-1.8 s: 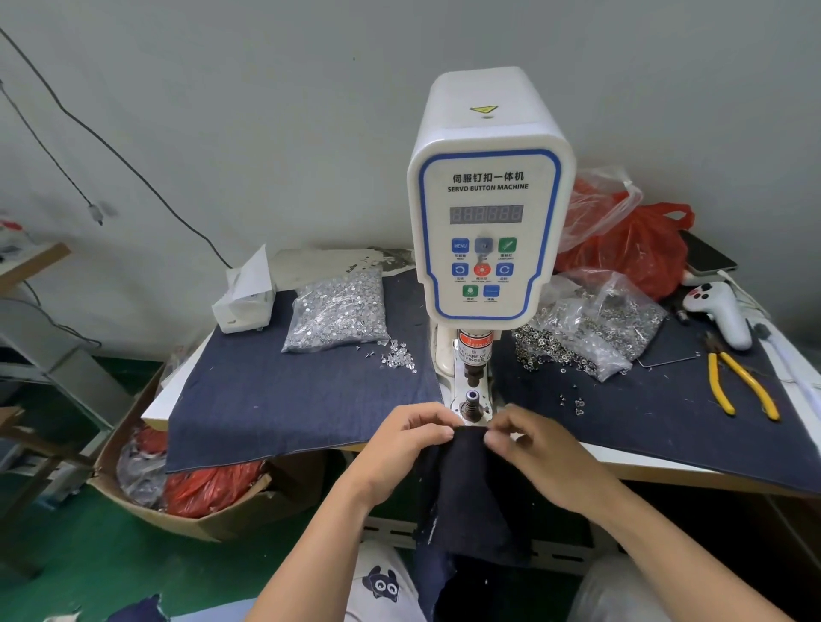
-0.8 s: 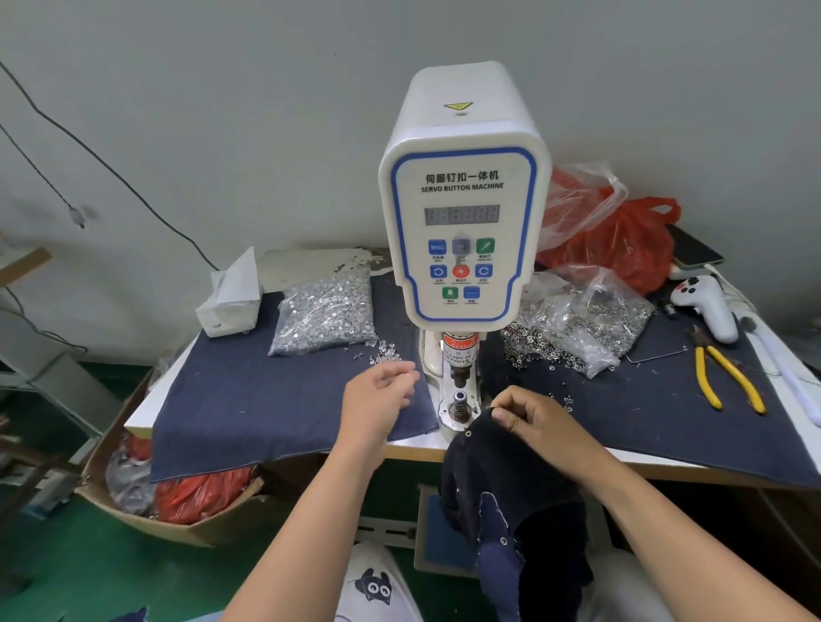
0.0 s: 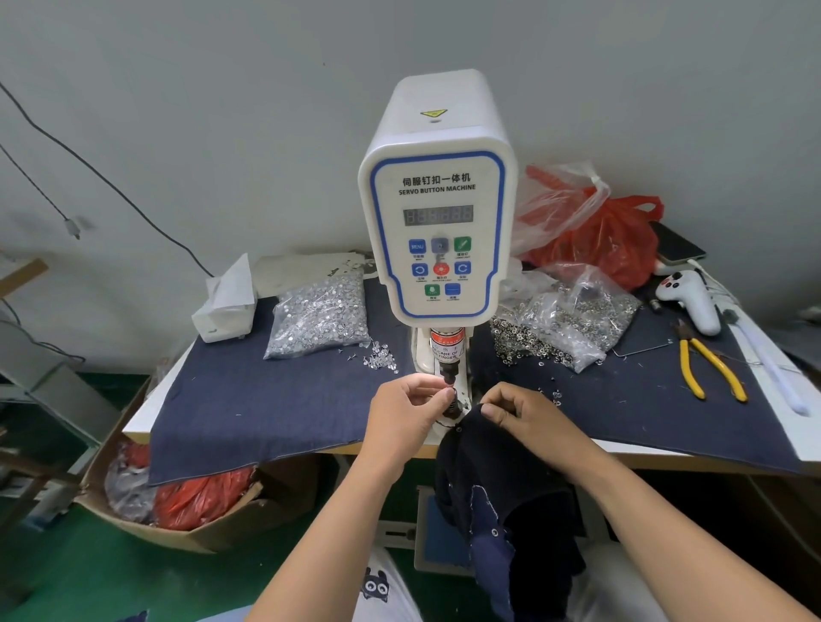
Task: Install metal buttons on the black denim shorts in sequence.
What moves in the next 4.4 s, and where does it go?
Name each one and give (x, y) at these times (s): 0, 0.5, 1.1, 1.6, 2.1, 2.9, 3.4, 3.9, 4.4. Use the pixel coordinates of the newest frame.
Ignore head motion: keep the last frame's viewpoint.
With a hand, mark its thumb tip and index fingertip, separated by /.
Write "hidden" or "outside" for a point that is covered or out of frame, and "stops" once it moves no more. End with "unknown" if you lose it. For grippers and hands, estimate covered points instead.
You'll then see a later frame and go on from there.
black denim shorts: (508, 513) (495, 521) (470, 498) (475, 488) (472, 489) (468, 488) (469, 503) (498, 515) (483, 523)
small silver button: (453, 390) (449, 394) hidden hidden hidden (450, 391) (461, 417) hidden hidden
left hand: (450, 388)/(450, 381) (475, 449)/(472, 442) (428, 395)/(427, 419) (429, 383)/(425, 409) (420, 385)/(427, 391) (419, 384)/(422, 390) (438, 402)/(443, 408) (434, 449)/(445, 481) (432, 400)/(430, 403)
right hand: (480, 408)/(481, 414) (474, 429)/(476, 437) (481, 398)/(481, 417) (479, 380)/(478, 402) (476, 383)/(482, 407) (475, 384)/(483, 409) (480, 402)/(480, 424) (503, 405)/(501, 410) (493, 423)/(491, 406)

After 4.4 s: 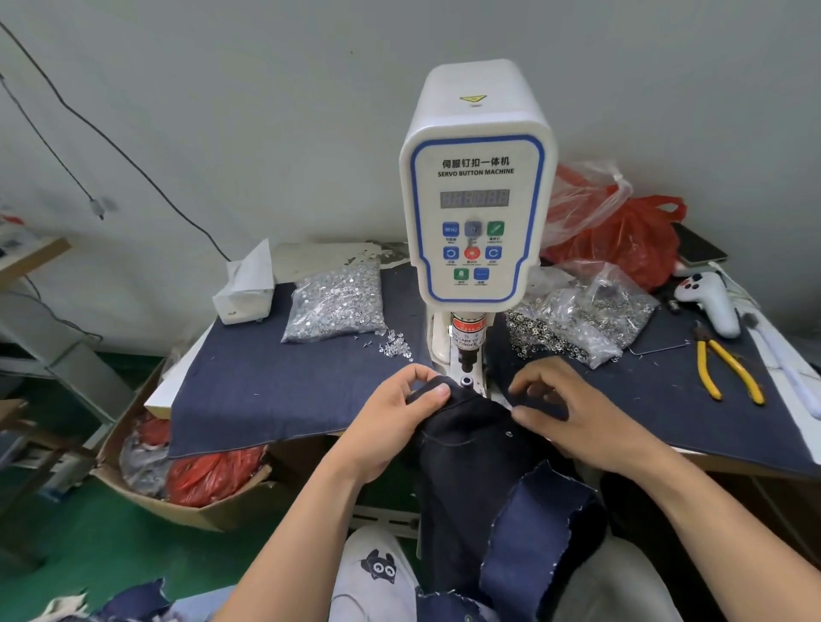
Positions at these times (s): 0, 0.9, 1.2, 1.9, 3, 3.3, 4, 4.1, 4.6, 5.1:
black denim shorts: (498, 507) (475, 491) (452, 479) (409, 470) (408, 472) (410, 478) (445, 502) (447, 502) (457, 504) (464, 505)
small silver button: hidden hidden hidden hidden hidden (403, 352) (432, 379) (435, 382) (444, 381) (465, 373)
left hand: (451, 385)/(449, 388) (447, 424)/(444, 436) (440, 379)/(435, 424) (394, 349)/(388, 346) (385, 352)/(387, 346) (398, 354)/(403, 350) (431, 380)/(428, 379) (434, 381)/(430, 380) (442, 380)/(439, 378) (461, 373)/(463, 371)
right hand: (509, 411)/(508, 395) (538, 365)/(536, 373) (532, 346)/(537, 345) (542, 339)/(533, 351) (511, 358)/(508, 356) (508, 355)/(508, 360) (469, 369)/(468, 381) (468, 369)/(465, 381) (472, 365)/(463, 375) (523, 372)/(507, 386)

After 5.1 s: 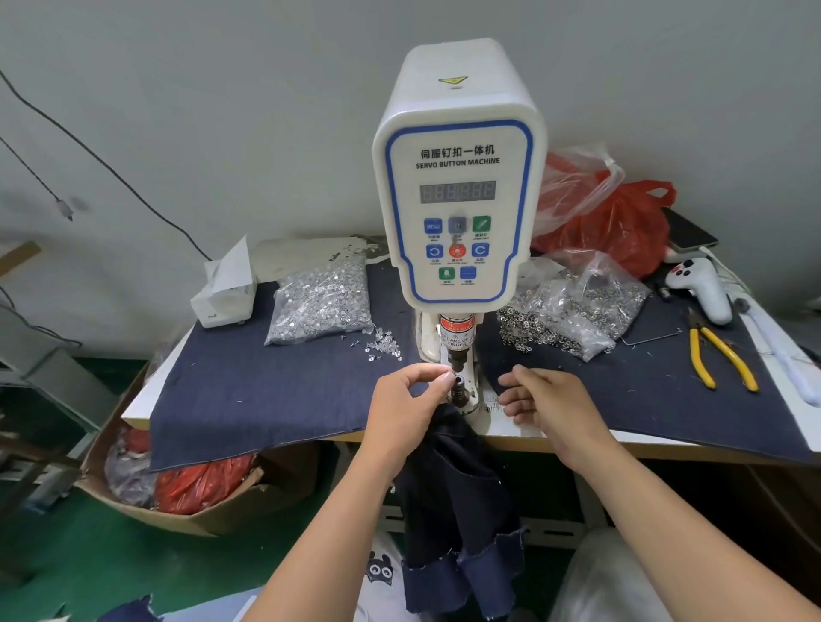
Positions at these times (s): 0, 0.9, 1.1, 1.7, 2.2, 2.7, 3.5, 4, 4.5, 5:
black denim shorts: (458, 510) (452, 510) (455, 510) (485, 529) (493, 529) (501, 524) (484, 500) (477, 476) stops
left hand: (451, 373)/(454, 371) (454, 373)/(454, 362) (431, 370)/(438, 370) (467, 415)/(469, 406) (454, 446)/(462, 451) (459, 422)/(472, 425) (443, 410)/(427, 422) (423, 373)/(416, 401) stops
right hand: (516, 369)/(499, 384) (514, 370)/(498, 386) (503, 377)/(491, 391) (472, 448)/(476, 446) (487, 462)/(498, 441) (490, 461)/(515, 448) (481, 393)/(503, 417) (479, 372)/(495, 393) (487, 383)/(473, 390) (487, 388)/(468, 389)

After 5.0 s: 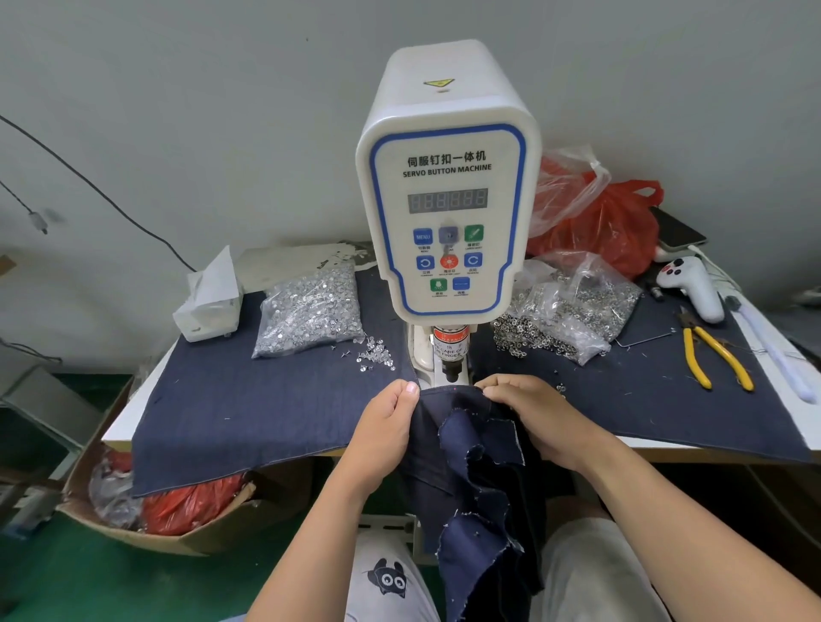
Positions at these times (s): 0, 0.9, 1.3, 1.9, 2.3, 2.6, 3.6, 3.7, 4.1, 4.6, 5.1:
black denim shorts: (475, 494) (477, 504) (500, 522) (501, 522) (426, 515) (388, 509) (387, 500) (387, 500) (385, 503) (383, 505) (379, 514)
small silver button: hidden hidden hidden hidden hidden hidden hidden hidden hidden (362, 369) (384, 383)
left hand: (413, 382)/(405, 411) (423, 393)/(413, 427) (471, 444)/(472, 431) (442, 442)/(447, 442) (392, 388)/(401, 414) (354, 372)/(351, 375) (359, 363)/(362, 363) (358, 364)/(360, 362) (358, 365)/(361, 360) (356, 371)/(359, 367) (372, 379)/(371, 377)
right hand: (483, 398)/(464, 400) (481, 400)/(479, 414) (495, 427)/(485, 435) (509, 414)/(509, 428) (522, 347)/(523, 352) (529, 348)/(532, 356) (459, 374)/(459, 387) (454, 377)/(457, 386) (451, 386)/(451, 395) (453, 384)/(451, 393) (466, 387)/(455, 394)

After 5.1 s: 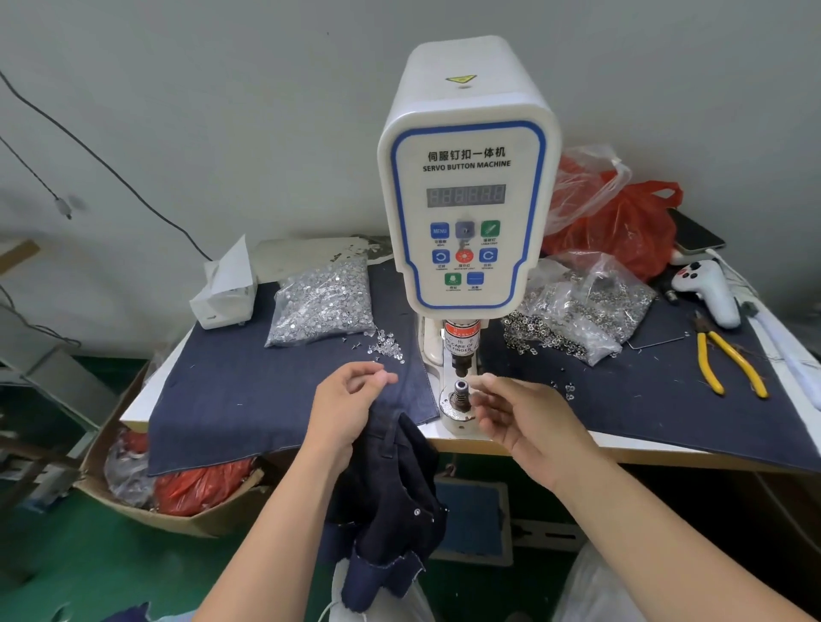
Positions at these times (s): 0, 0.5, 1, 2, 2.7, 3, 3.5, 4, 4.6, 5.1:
black denim shorts: (385, 503) (454, 545) (440, 538) (440, 536) (440, 541) (441, 543) (435, 540) (524, 570) (516, 560) (499, 546)
small silver button: (394, 376) (454, 409) (456, 408) (463, 380) stops
left hand: (382, 371)/(381, 369) (452, 407)/(458, 411) (455, 404)/(465, 413) (422, 394)/(434, 409) (423, 396)/(434, 410) (422, 396)/(434, 411) (408, 398)/(415, 408) (494, 507)/(488, 473) (489, 500)/(458, 502) (466, 477)/(452, 473)
right hand: (475, 383)/(464, 389) (458, 422)/(455, 412) (460, 415)/(460, 414) (461, 384)/(467, 384) (460, 384)/(469, 388) (461, 384)/(465, 387) (480, 540)/(483, 517) (491, 487)/(493, 492) (524, 516)/(528, 485) (517, 478)/(525, 465)

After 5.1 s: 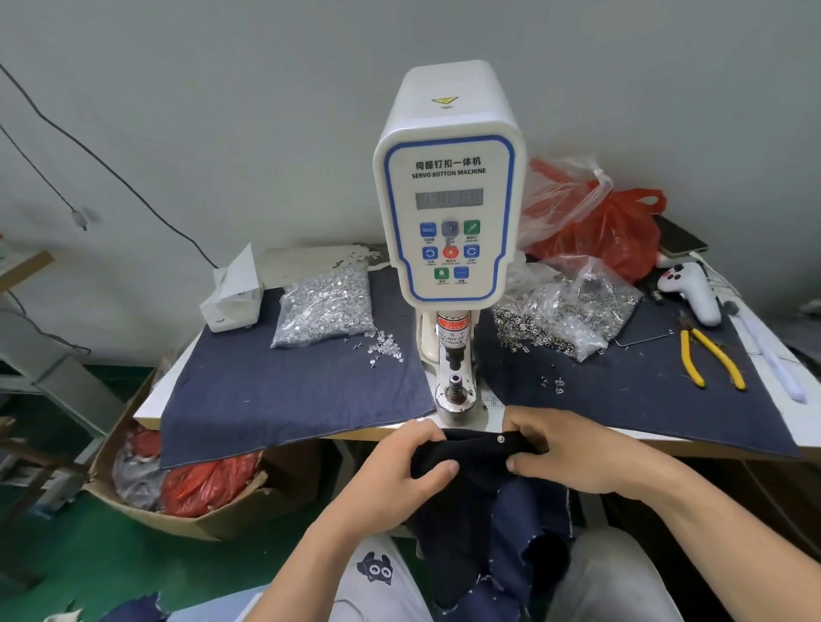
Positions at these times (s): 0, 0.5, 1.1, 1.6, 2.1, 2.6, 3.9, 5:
black denim shorts: (490, 523) (479, 478) (484, 466) (485, 467) (485, 466) (486, 465) (487, 513) (400, 497)
small silver button: (455, 378) (455, 378) hidden hidden hidden hidden (497, 474) (393, 461)
left hand: (459, 461)/(446, 458) (434, 395)/(438, 407) (432, 378)/(439, 396) (416, 387)/(439, 400) (416, 383)/(440, 398) (417, 383)/(440, 399) (452, 450)/(450, 428) (374, 422)/(390, 414)
right hand: (506, 462)/(514, 449) (480, 378)/(508, 401) (480, 360)/(511, 395) (486, 367)/(484, 387) (486, 367)/(483, 390) (487, 366)/(485, 393) (504, 413)/(501, 412) (568, 352)/(565, 354)

